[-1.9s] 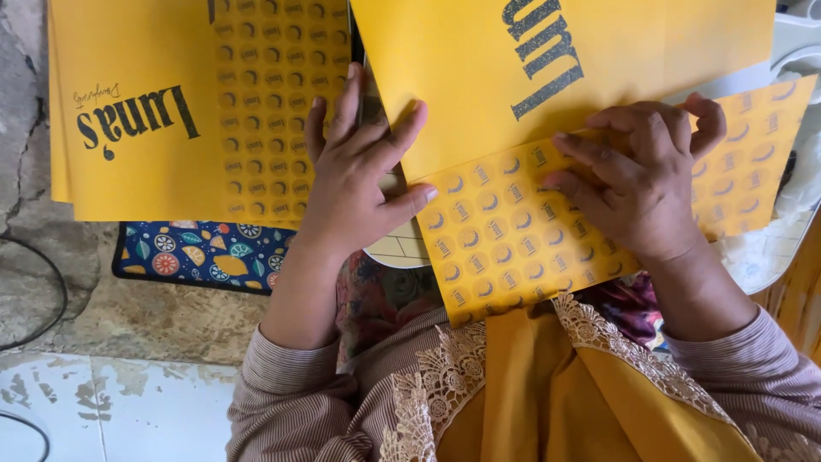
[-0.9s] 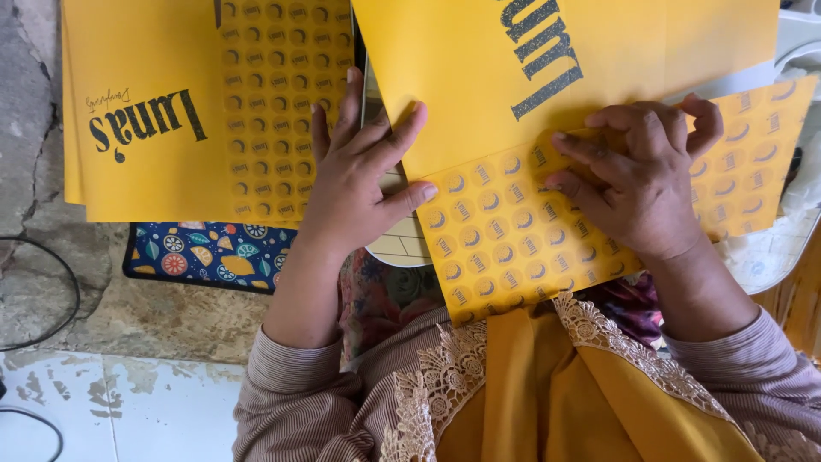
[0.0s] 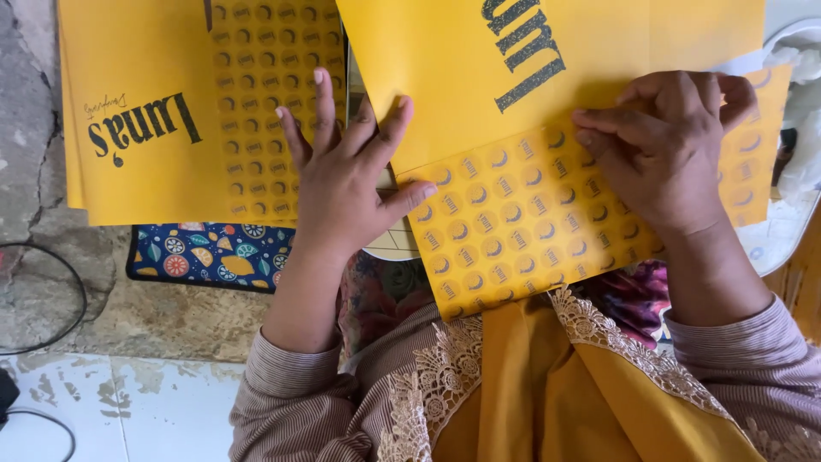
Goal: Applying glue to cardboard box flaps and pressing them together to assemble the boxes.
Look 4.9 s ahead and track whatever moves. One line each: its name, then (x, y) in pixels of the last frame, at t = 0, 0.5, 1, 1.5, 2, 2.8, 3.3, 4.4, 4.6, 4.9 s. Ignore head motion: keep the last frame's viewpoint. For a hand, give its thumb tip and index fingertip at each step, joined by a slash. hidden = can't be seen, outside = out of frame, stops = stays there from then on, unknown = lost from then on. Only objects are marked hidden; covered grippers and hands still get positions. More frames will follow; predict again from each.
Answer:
yellow Luna's cardboard box: (580, 74) (584, 78) (576, 85) stops
left hand: (442, 187)/(407, 99) (427, 200)/(410, 106) (435, 213)/(410, 109) (434, 201)/(411, 108) (431, 199)/(411, 112) (426, 196)/(405, 111) (446, 162)/(415, 79) (526, 152)/(537, 92) (523, 154)/(537, 93) (524, 147)/(539, 92)
right hand: (578, 125)/(579, 114) (578, 128)/(582, 115) (585, 131)/(588, 128) (581, 137)/(578, 131) (581, 140)/(581, 126) (576, 135)/(577, 125) (575, 139)/(577, 128) (639, 135)/(638, 125) (630, 129)/(632, 124) (630, 130)/(631, 121)

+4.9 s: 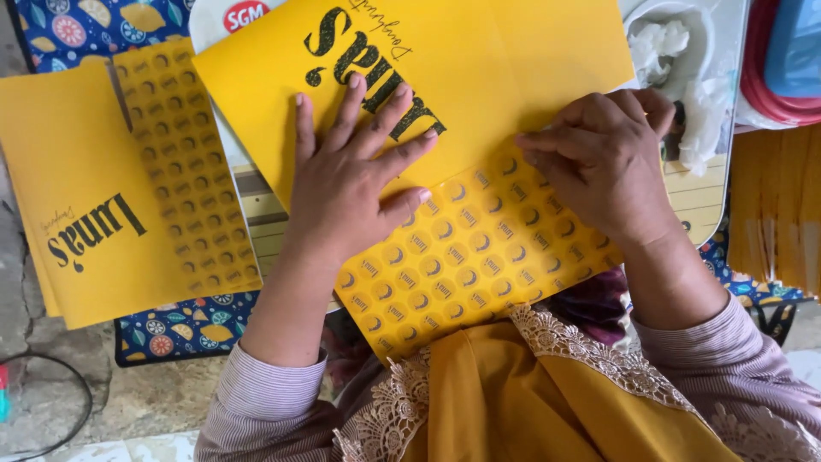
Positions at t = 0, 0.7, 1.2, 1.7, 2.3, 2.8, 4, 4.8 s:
left hand: (429, 190)/(430, 135) (429, 193)/(428, 138) (428, 190)/(429, 137) (429, 188)/(429, 137) (446, 211)/(427, 142) (442, 209)/(424, 143) stops
right hand: (529, 150)/(526, 144) (532, 151)/(550, 131) (532, 152)/(549, 130) (534, 152)/(551, 136) (541, 153)/(553, 133) (548, 157)/(547, 150) (544, 177)/(534, 148) (516, 209)/(497, 161)

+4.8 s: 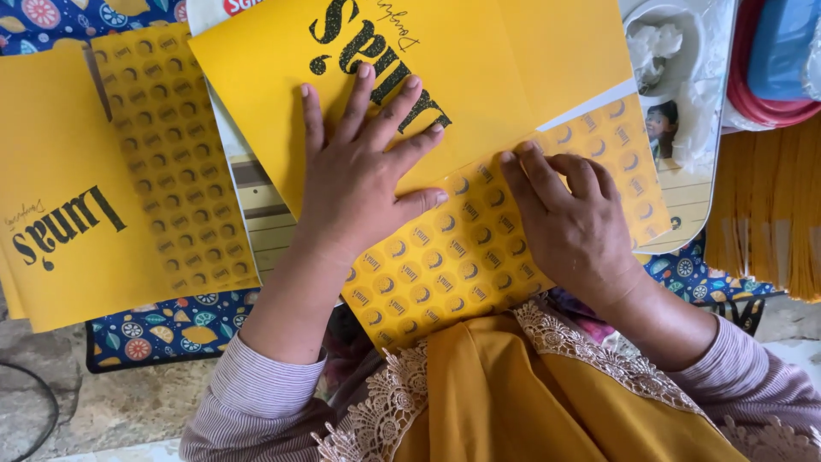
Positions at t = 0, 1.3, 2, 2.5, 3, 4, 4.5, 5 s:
yellow Luna's cardboard box: (468, 118) (462, 129) (460, 130) (459, 131) (459, 131) (459, 128) (451, 135) (456, 138)
left hand: (449, 194)/(435, 131) (343, 248)/(323, 209) (336, 236)/(325, 210) (364, 227)/(326, 205) (354, 256)/(327, 202) (349, 226)/(329, 203) (342, 259)/(276, 198) (343, 270)/(284, 223)
right hand: (526, 197)/(508, 149) (501, 203)/(471, 171) (481, 208)/(451, 188) (462, 236)/(425, 196) (464, 235)/(421, 198) (458, 232)/(419, 196) (454, 240)/(419, 210) (451, 242)/(415, 212)

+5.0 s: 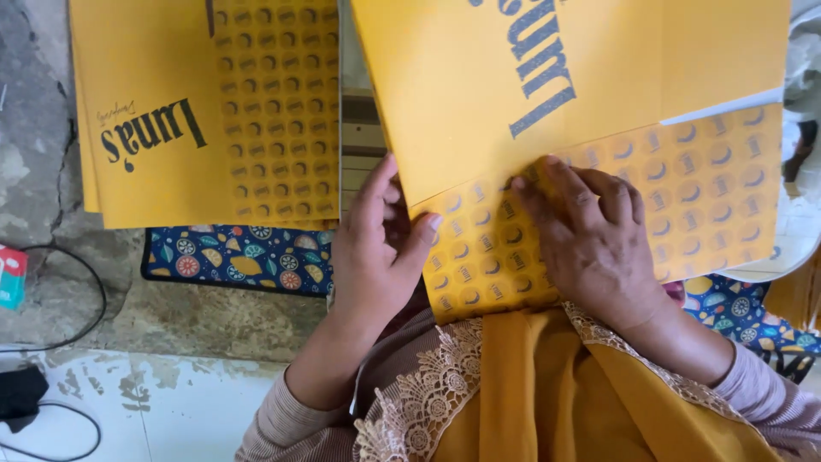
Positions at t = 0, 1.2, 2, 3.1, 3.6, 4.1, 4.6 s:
yellow Luna's cardboard box: (594, 103) (603, 92) (597, 79) (611, 94) (613, 104) (616, 106) (603, 104)
left hand: (433, 220)/(391, 158) (441, 211)/(407, 153) (428, 209)/(355, 151) (429, 208)/(407, 146) (440, 179)/(431, 161) (445, 185)/(445, 142) (602, 112)/(636, 89)
right hand: (543, 215)/(517, 176) (434, 161)/(404, 163) (419, 174)/(433, 172) (512, 187)/(499, 151) (523, 238)/(540, 176) (526, 238)/(545, 176) (542, 246)/(570, 175)

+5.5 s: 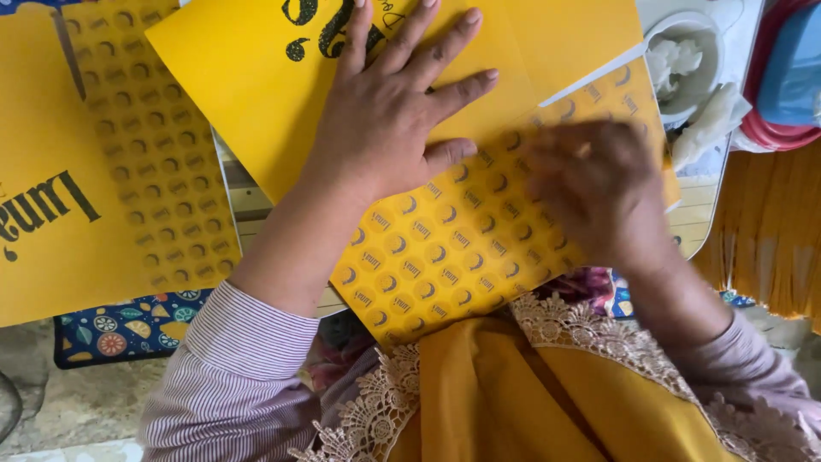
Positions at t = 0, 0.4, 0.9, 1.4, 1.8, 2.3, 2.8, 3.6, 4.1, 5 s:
left hand: (480, 144)/(492, 70) (481, 144)/(495, 71) (480, 151)/(497, 73) (477, 148)/(492, 74) (468, 108)/(491, 79) (482, 163)/(490, 84) (472, 179)/(487, 85) stops
right hand: (534, 174)/(529, 157) (553, 118)/(588, 92) (551, 115)/(584, 110) (546, 122)/(581, 110) (543, 125)/(587, 109) (549, 124)/(592, 111) (547, 127)/(587, 112) (545, 124)/(590, 113) (544, 119)/(583, 102) (525, 186)/(514, 137)

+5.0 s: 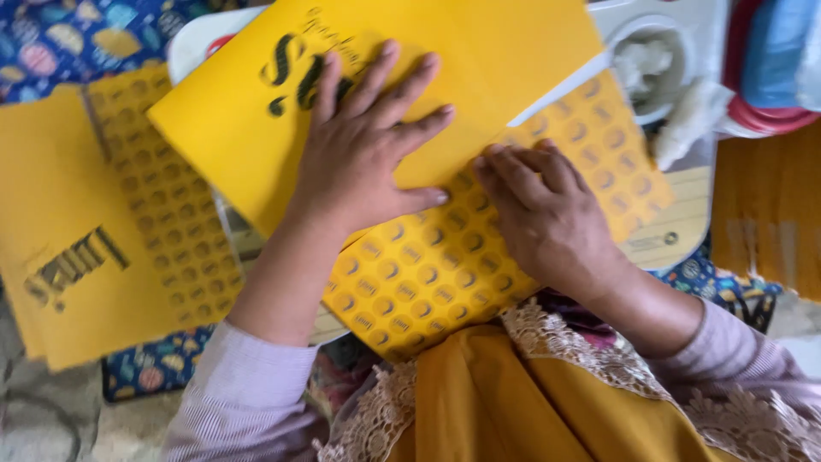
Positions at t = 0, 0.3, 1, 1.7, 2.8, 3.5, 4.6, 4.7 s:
yellow Luna's cardboard box: (439, 128) (455, 124) (450, 114) (448, 111) (440, 135) (433, 125) (399, 153) (407, 152)
left hand: (448, 193)/(450, 108) (459, 195)/(458, 112) (458, 185)/(459, 98) (450, 187)/(439, 97) (442, 199)/(447, 107) (431, 194)/(445, 109) (410, 146)/(423, 82) (413, 144)/(424, 84)
right hand: (498, 203)/(480, 157) (659, 117)/(666, 109) (690, 125)/(685, 107) (601, 265)/(612, 245) (538, 118)/(510, 112) (431, 189)/(411, 183) (310, 314)/(279, 305) (313, 309)/(285, 298)

